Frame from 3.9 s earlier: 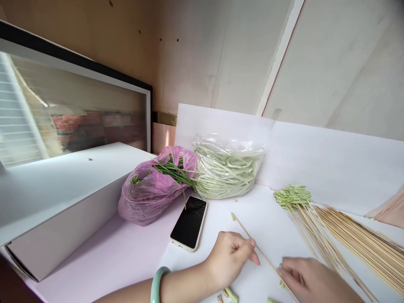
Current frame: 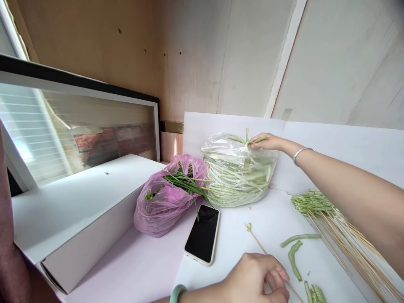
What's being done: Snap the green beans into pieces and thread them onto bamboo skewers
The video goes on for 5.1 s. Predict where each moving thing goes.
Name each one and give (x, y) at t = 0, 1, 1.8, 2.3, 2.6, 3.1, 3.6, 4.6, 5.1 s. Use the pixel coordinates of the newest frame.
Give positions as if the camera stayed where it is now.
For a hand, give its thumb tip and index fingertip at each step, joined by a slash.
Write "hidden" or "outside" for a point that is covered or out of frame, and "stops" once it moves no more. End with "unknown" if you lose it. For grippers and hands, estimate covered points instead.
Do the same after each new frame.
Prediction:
short thick green bean: (258, 141) (334, 169) (285, 240) (282, 258) (286, 261) (286, 271) outside hidden hidden
long green bean: (246, 147) (311, 206) (267, 219) stops
left hand: (285, 299)/(294, 291) (281, 297)/(295, 290) (270, 260)/(268, 252) (278, 258)/(273, 260) (283, 265)/(278, 265) (293, 281)/(289, 272) outside outside (304, 280)/outside
right hand: (249, 144)/(247, 143) (293, 180)/(305, 184) (294, 246)/(301, 255) (295, 263)/(288, 258) (295, 262)/(286, 249) (300, 272)/(288, 275) outside outside (319, 301)/outside

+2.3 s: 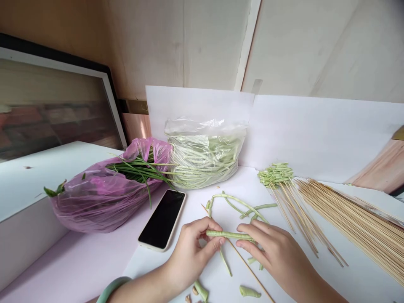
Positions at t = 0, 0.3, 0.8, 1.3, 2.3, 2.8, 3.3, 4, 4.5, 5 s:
short thick green bean: (230, 235) (233, 238) (231, 248) (234, 281) hidden hidden (232, 248) (230, 263) (231, 254) (228, 257)
left hand: (225, 237)/(223, 238) (228, 243)/(225, 243) (235, 257)/(235, 248) (248, 291)/outside outside (233, 264)/(229, 298) (209, 214)/(225, 243) (236, 247)/(232, 262) (235, 256)/(230, 269) (241, 261)/(231, 279)
right hand: (241, 238)/(239, 233) (240, 238)/(236, 225) (242, 247)/(232, 251) (250, 280)/outside (240, 301)/outside (250, 277)/outside (251, 264)/(232, 242) (242, 249)/(234, 253) (238, 252)/(242, 268) (241, 257)/(249, 284)

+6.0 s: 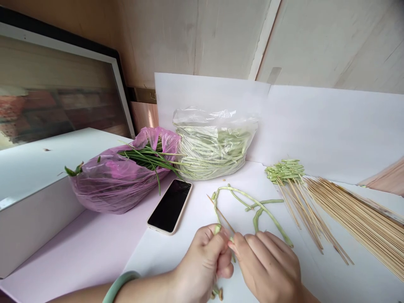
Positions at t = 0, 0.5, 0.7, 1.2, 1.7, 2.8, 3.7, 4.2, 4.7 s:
short thick green bean: (224, 233) (211, 215) (216, 217) (232, 238) (225, 232) (226, 242) (232, 263) (236, 276) (236, 276)
long green bean: (236, 190) (236, 190) (236, 190) (236, 190) (236, 190) (236, 190) (236, 190) (236, 190) (240, 201)
left hand: (227, 216)/(218, 240) (209, 199)/(220, 215) (214, 201)/(225, 218) (238, 234)/(232, 243) (239, 243)/(227, 245) (246, 248)/(233, 253) outside/(242, 275) (221, 240)/(231, 245) (237, 250)/(248, 245)
right hand: (237, 244)/(233, 247) (243, 230)/(238, 232) (247, 232)/(227, 218) (242, 245)/(240, 246) (239, 243)/(234, 251) (240, 246)/(259, 270) (256, 256)/(268, 262) (258, 234)/(269, 246) (245, 239)/(226, 219)

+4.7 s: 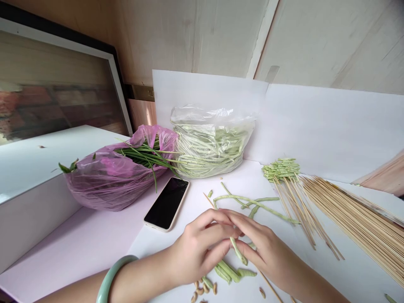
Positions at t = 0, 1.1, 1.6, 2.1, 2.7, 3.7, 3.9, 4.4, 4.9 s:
long green bean: (235, 198) (243, 212) (236, 231) (240, 216) (237, 214) (244, 225) (247, 229) (230, 242) (233, 247)
left hand: (230, 245)/(242, 240) (246, 273)/(229, 284) outside (226, 215)/(227, 236) (242, 247)/(230, 254) unknown
right hand: (239, 235)/(221, 216) (240, 269)/(248, 290) (262, 282)/outside (244, 244)/(218, 238) (239, 241)/(237, 239) unknown

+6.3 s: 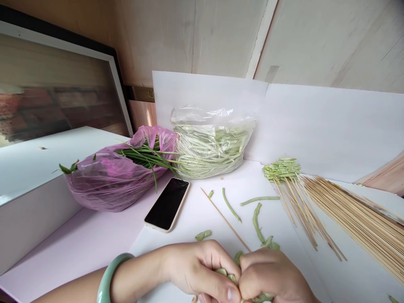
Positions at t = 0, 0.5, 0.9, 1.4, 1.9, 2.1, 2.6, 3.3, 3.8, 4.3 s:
long green bean: (252, 296) (274, 266) (262, 257) (241, 251) (241, 249) (245, 254) (244, 252) (296, 269) (256, 237) (242, 251)
left hand: outside (233, 238)/(219, 258) (219, 207)/(228, 232) (226, 237)/(238, 255) (241, 256)/(238, 250) (241, 254)/(234, 246) (246, 261)/(234, 274) outside (222, 213)/(235, 245) (236, 248)/(240, 256)

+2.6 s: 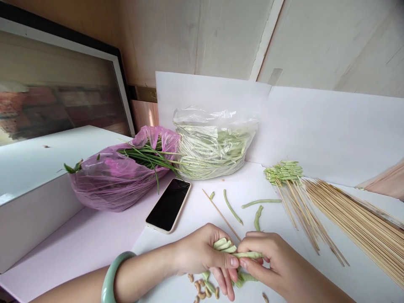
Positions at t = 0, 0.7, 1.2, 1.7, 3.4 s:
long green bean: (246, 255) (301, 274) (259, 240) (244, 254) (252, 281)
left hand: (249, 264)/(237, 277) outside (225, 215)/(238, 247) (238, 251)/(243, 259) outside/(230, 296)
right hand: (244, 256)/(250, 277) (275, 295)/outside (258, 242)/(236, 222) (250, 257)/(240, 249) unknown

